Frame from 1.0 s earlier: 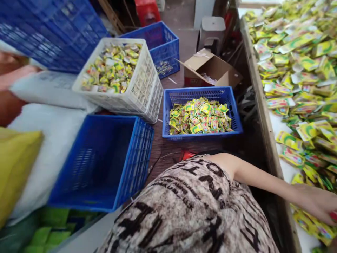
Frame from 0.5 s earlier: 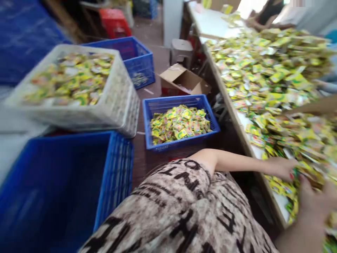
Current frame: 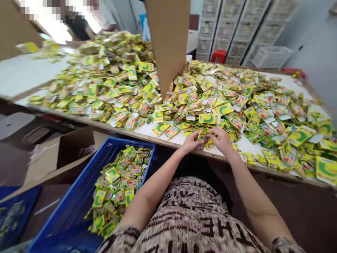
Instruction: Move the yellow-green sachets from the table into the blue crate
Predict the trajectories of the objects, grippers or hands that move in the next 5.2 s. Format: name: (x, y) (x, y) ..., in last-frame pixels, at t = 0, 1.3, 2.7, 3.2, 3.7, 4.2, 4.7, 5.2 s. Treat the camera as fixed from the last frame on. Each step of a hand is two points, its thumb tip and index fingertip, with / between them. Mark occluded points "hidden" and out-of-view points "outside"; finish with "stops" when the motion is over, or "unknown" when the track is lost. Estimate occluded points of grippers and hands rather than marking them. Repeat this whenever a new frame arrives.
yellow-green carton: (204, 139) (201, 138) (198, 140) (162, 155) hidden hidden hidden hidden
yellow-green carton: (209, 119) (209, 119) (209, 119) (209, 119) (209, 119) (210, 114) (213, 138) (208, 139)
small yellow sachet: hidden (248, 153) (248, 153) (255, 151) (252, 137) (249, 144) (223, 127) (213, 133)
left hand: (206, 142)/(204, 137) (199, 137)/(198, 135) (197, 144)/(202, 140) (165, 149)/(167, 144) unknown
right hand: (208, 133)/(206, 132) (206, 138)/(206, 136) (225, 146)/(221, 143) (254, 151)/(252, 149) (248, 134)/(252, 134) (245, 142)/(249, 143) (221, 128)/(223, 126) (213, 138)/(210, 138)

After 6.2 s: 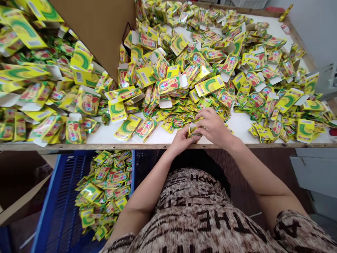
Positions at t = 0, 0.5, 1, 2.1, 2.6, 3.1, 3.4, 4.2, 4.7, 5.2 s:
yellow-green carton: (194, 131) (195, 135) (192, 134) (195, 136) (128, 184) hidden hidden hidden hidden hidden
yellow-green carton: (225, 98) (225, 98) (225, 98) (225, 98) (225, 98) (225, 98) (228, 104) (232, 128) (206, 127) (201, 130)
small green sachet: hidden hidden hidden hidden hidden hidden (245, 103) (253, 122) (226, 122) (213, 124)
left hand: (201, 138)/(199, 133) (193, 129)/(198, 128) (191, 127)/(192, 122) (194, 138)/(197, 132) (131, 180)/(130, 174) (126, 147)/(123, 139) (219, 109)/(230, 103) (227, 128)/(230, 124) (204, 136)/(202, 125) (207, 138)/(200, 132)
right hand: (194, 131)/(193, 132) (200, 130)/(197, 127) (195, 127)/(192, 126) (234, 113)/(233, 102) (246, 100)/(245, 98) (235, 93)/(240, 89) (241, 105)/(245, 101) (252, 119)/(255, 117) (224, 123)/(226, 117) (212, 122)/(212, 117)

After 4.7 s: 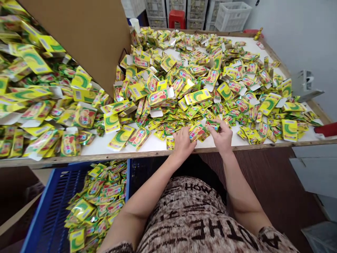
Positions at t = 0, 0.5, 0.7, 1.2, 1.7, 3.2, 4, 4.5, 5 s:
yellow-green carton: (197, 131) (192, 135) (190, 134) (184, 140) (185, 142) hidden hidden hidden hidden
yellow-green carton: (197, 97) (197, 97) (197, 97) (197, 97) (197, 97) (197, 97) (187, 130) (189, 137) (189, 138)
small green sachet: (213, 125) (200, 128) hidden hidden hidden hidden hidden hidden hidden
small yellow-green sachet: hidden hidden hidden hidden hidden (226, 118) (224, 118) (194, 129) (189, 133)
left hand: (195, 140)/(192, 130) (196, 142)/(189, 136) (193, 143)/(189, 136) (185, 136)/(185, 129) (185, 134)/(183, 132) unknown
right hand: (210, 126)/(212, 121) (198, 126)/(198, 121) (188, 134)/(188, 134) (185, 134)/(183, 132) (187, 133)/(186, 132) (224, 122)/(224, 115) (217, 122)/(222, 118) (194, 131)/(193, 131) (193, 137)/(188, 137)

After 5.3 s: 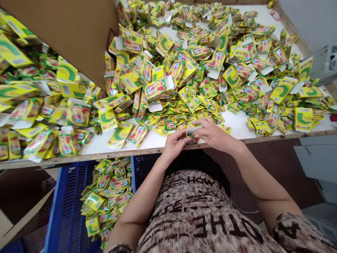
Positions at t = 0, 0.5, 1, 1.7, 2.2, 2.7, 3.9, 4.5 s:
yellow-green carton: (192, 134) (194, 135) (195, 137) (194, 134) (138, 182) hidden hidden hidden
yellow-green carton: (158, 87) (158, 87) (158, 87) (158, 87) (158, 87) (158, 87) (192, 129) (185, 134)
small green sachet: hidden hidden hidden (240, 114) (225, 129) (224, 132) (205, 124) hidden
left hand: (193, 137)/(193, 131) (192, 130)/(190, 125) (195, 136)/(196, 131) (194, 141)/(200, 133) (142, 175)/(144, 168) (86, 181)/(82, 174) (194, 135)/(187, 127) (193, 139)/(190, 132)
right hand: (197, 134)/(194, 137) (197, 128)/(193, 126) (205, 125)/(202, 126) (241, 114)/(241, 111) (224, 132)/(225, 126) (222, 135)/(224, 129) (202, 125)/(199, 120) (185, 136)/(186, 139)

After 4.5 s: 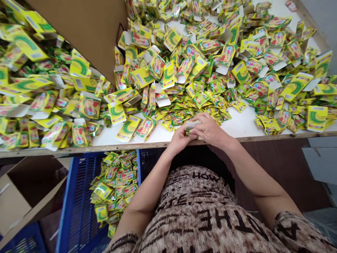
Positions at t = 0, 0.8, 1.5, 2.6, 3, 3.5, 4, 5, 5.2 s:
yellow-green carton: (146, 128) (146, 128) (146, 128) (146, 128) (147, 124) (174, 127) (183, 128) (177, 131) (175, 129)
small yellow-green sachet: hidden hidden hidden (203, 99) (202, 104) (192, 124) (191, 120) (179, 127) hidden
left hand: (199, 135)/(197, 128) (194, 126)/(193, 120) (191, 128)/(190, 125) (108, 202)/(108, 202) (152, 131)/(142, 125) (182, 124)/(176, 109) (185, 126)/(177, 115) (179, 132)/(181, 129) (179, 132)/(180, 127)
right hand: (191, 131)/(193, 134) (196, 125)/(195, 125) (192, 126)/(189, 125) (198, 100)/(206, 100) (198, 109)/(201, 100) (190, 127)/(188, 122) (191, 123)/(186, 119) (183, 126)/(177, 129) (185, 125)/(179, 130)

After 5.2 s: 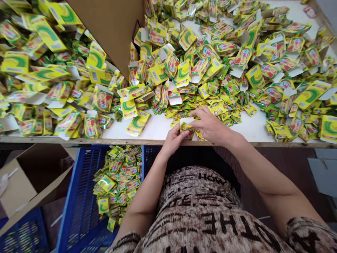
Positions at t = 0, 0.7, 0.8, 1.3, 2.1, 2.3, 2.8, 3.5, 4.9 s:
yellow-green carton: (187, 129) (189, 134) (189, 132) (190, 132) (186, 130) (141, 174) hidden hidden hidden
yellow-green carton: (138, 123) (138, 123) (138, 123) (138, 123) (138, 123) (138, 123) (138, 123) (144, 119) (190, 126)
small green sachet: hidden hidden hidden hidden hidden hidden (260, 91) (215, 128) (199, 118)
left hand: (191, 131)/(191, 126) (187, 128)/(193, 124) (185, 127)/(193, 123) (188, 123)/(187, 118) (182, 130)/(182, 125) (140, 166)/(139, 163) unknown
right hand: (197, 125)/(190, 129) (189, 134)/(185, 131) (191, 131)/(186, 127) (190, 124)/(187, 122) (220, 100)/(219, 97) (228, 91)/(232, 85) (256, 89)/(254, 91) (212, 128)/(216, 123) (197, 119)/(194, 115)

